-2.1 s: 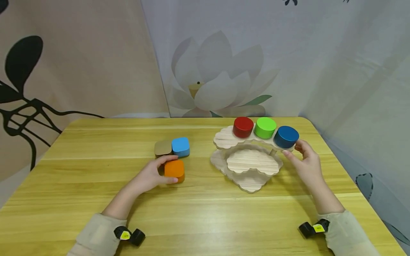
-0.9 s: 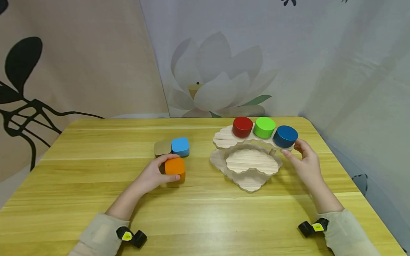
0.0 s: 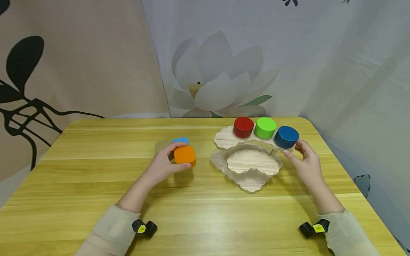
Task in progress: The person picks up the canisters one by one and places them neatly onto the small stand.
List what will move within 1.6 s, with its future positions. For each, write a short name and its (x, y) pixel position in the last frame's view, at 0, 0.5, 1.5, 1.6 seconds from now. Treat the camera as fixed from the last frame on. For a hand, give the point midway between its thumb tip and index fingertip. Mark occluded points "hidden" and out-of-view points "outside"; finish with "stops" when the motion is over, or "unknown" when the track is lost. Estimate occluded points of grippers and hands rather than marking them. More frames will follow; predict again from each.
orange square canister: (185, 156) (192, 146) (219, 128) (221, 127)
left hand: (185, 153) (193, 144) (220, 125) (222, 125)

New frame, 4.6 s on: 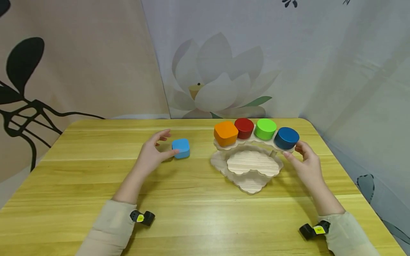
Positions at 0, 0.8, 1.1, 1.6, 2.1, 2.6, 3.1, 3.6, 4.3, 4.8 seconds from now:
gold square canister: (164, 148) (164, 148) (164, 148) (163, 150) (163, 150) (162, 149) (168, 148) (181, 155) (204, 167) (223, 169)
left hand: (172, 140) (159, 146) (159, 148) (160, 148) (159, 147) (158, 145) (164, 146) (178, 154) (200, 165) (221, 169)

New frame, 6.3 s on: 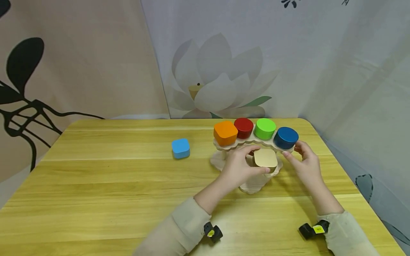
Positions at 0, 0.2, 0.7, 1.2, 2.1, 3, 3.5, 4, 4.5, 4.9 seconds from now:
left hand: (261, 158) (262, 157) (265, 157) (266, 158) (256, 161) (218, 164) (197, 151) (184, 144) (176, 143) (175, 144)

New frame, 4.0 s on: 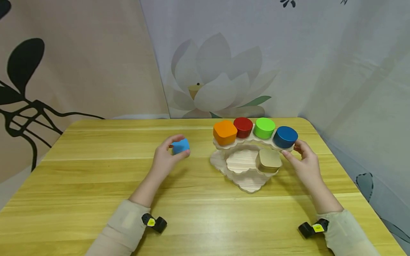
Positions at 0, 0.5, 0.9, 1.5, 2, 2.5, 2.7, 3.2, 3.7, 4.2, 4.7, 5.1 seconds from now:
light blue square canister: (181, 147) (181, 147) (181, 147) (181, 147) (180, 148) (182, 146) (183, 147) (193, 152) (202, 158) (213, 163) (226, 164) (233, 162)
left hand: (184, 144) (176, 142) (175, 144) (175, 145) (175, 145) (176, 145) (177, 146) (187, 150) (196, 157) (208, 162) (222, 162) (228, 161)

